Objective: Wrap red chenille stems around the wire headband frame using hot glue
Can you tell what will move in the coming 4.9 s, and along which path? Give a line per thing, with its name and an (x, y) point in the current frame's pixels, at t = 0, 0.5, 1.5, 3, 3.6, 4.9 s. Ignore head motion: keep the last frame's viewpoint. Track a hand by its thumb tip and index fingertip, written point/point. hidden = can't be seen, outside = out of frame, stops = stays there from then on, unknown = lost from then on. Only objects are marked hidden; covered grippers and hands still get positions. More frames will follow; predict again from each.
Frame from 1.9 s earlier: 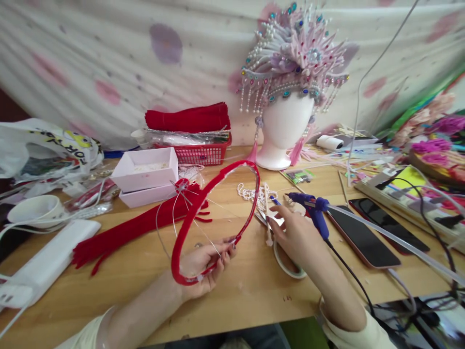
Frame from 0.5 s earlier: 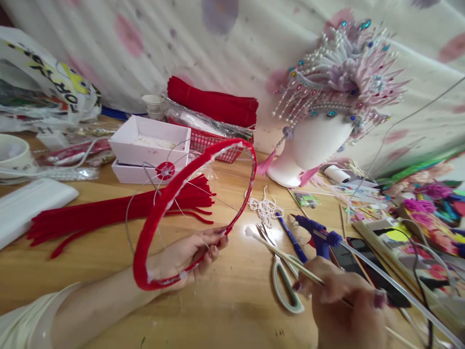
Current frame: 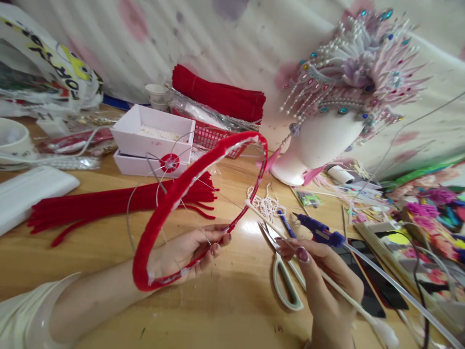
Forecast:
red chenille-wrapped wire headband frame: (195, 206) (201, 208) (202, 212) (193, 204) stops
glue-tipped wooden stick: (320, 272) (315, 271) (305, 273) (297, 257) (299, 259) (292, 263)
right hand: (294, 252)/(290, 245) (295, 256)/(287, 251) (292, 264)/(285, 261) (298, 249)/(285, 245) (290, 255)/(287, 255) (284, 247)/(280, 269)

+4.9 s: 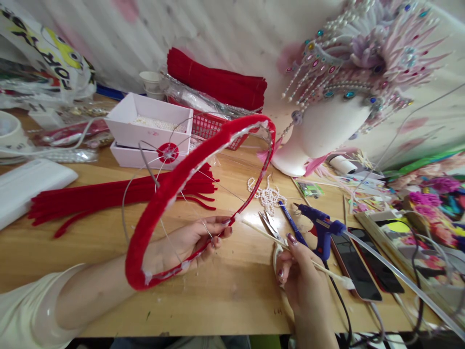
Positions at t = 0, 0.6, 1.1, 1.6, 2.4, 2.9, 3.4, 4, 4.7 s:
glue-tipped wooden stick: (292, 251) (292, 248) (299, 257) (307, 268) (284, 253) (283, 246) (286, 239) (288, 235) (287, 239)
right hand: (284, 236)/(280, 257) (306, 233)/(280, 264) (293, 244)/(279, 255) (293, 263)/(293, 254) (286, 254)/(281, 250) (286, 243)/(282, 256) (290, 240)/(287, 245) (291, 240)/(291, 241) (298, 236)/(295, 259)

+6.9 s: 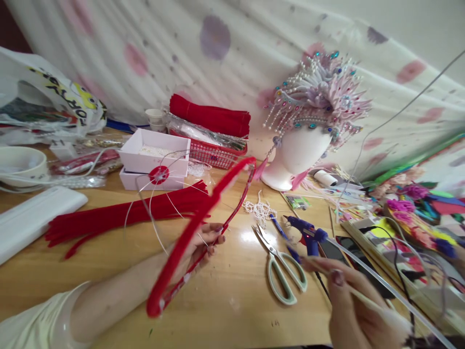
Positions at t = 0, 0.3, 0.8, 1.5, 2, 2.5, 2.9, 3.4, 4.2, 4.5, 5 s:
red chenille-wrapped wire headband frame: (190, 223) (186, 219) (173, 224) (188, 244) (97, 165) (138, 179) (153, 192) (154, 202) (158, 205) (170, 225) (242, 273)
glue-tipped wooden stick: (349, 289) (315, 259) (232, 256) stops
left hand: (221, 235)/(220, 227) (220, 232)/(219, 225) (219, 233)/(217, 226) (228, 241)/(221, 232) (186, 200)/(189, 192) (191, 206)/(198, 201) (200, 216)/(206, 205) (200, 220)/(203, 213) (209, 221)/(205, 213) (220, 229)/(213, 220) (226, 220)/(214, 217)
right hand: (331, 273)/(319, 265) (343, 267)/(326, 265) (263, 264)/(247, 241) (268, 204)/(259, 217) (263, 214)/(266, 232) (278, 222)/(271, 228) (276, 221)/(279, 192) (306, 216)/(322, 220) (294, 194)/(280, 200) (255, 210)/(251, 197) (266, 226)/(261, 205)

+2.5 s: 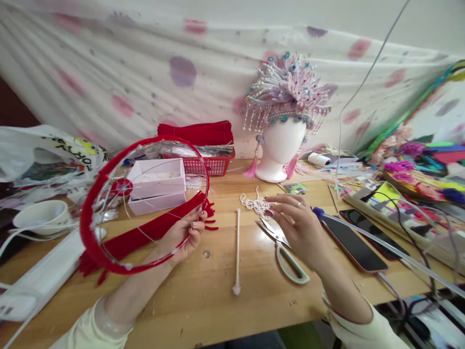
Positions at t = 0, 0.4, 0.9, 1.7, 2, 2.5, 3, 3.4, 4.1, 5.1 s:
red chenille-wrapped wire headband frame: (144, 204) (159, 212) (161, 220) (165, 221) (179, 235) (248, 261) (250, 265) (248, 255) (255, 259) (231, 256)
left hand: (195, 216)/(198, 210) (204, 223)/(207, 212) (206, 227)/(205, 219) (213, 225)/(208, 219) (223, 229)/(216, 223) (225, 219)/(216, 221) (229, 224)/(223, 222) (232, 214)/(224, 225) (235, 225)/(244, 222) (225, 205)/(216, 211)
right hand: (269, 210)/(265, 217) (269, 210)/(265, 184) (290, 198)/(303, 198) (272, 182)/(266, 191) (246, 204)/(242, 195) (260, 216)/(251, 199) (264, 211)/(263, 222) (265, 211)/(272, 224) (280, 216)/(285, 228) (293, 257)/(290, 254)

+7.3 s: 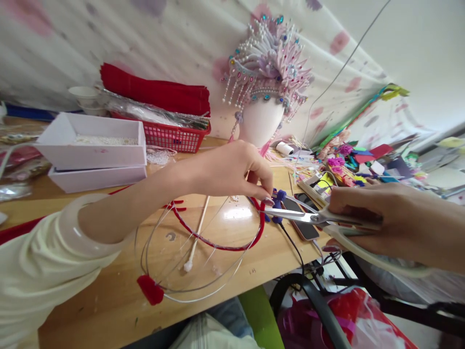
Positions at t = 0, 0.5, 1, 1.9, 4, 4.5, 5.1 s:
red chenille-wrapped wire headband frame: (206, 242) (206, 243) (207, 243) (209, 241) (191, 200) (201, 201) (204, 197)
white-handled scissors: (331, 223) (335, 222) (333, 220) (337, 220) (274, 240) (266, 233) (253, 220)
left hand: (265, 197)/(267, 204) (266, 199)/(268, 206) (267, 199)/(268, 205) (269, 207)/(269, 214) (212, 154)/(210, 159) (212, 158)/(214, 163) (216, 158)/(213, 164)
right hand: (326, 195)/(355, 213) (330, 231)/(352, 226) (339, 223)/(359, 225) (335, 186)/(370, 215) (319, 239)/(246, 245) (289, 221)/(249, 245) (249, 221)/(257, 229)

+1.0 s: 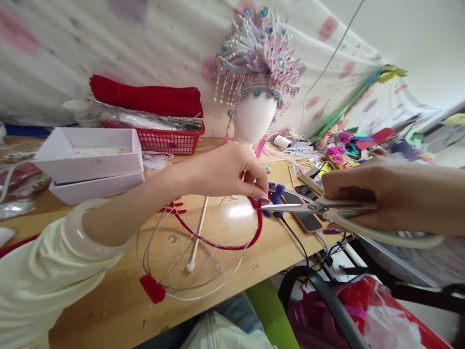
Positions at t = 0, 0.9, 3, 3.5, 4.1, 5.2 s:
red chenille-wrapped wire headband frame: (205, 242) (205, 241) (185, 202) (195, 202) (198, 198) (211, 203)
white-handled scissors: (331, 210) (333, 210) (272, 235) (265, 228) (253, 217) hidden
left hand: (262, 194)/(263, 200) (263, 203)/(264, 209) (202, 155)/(200, 160) (203, 159)/(205, 164) (208, 159)/(206, 164) (222, 168)/(220, 174)
right hand: (337, 213)/(356, 213) (328, 176)/(362, 202) (315, 230)/(245, 241) (285, 215)/(249, 241) (249, 218)/(258, 225) (226, 179)/(219, 188)

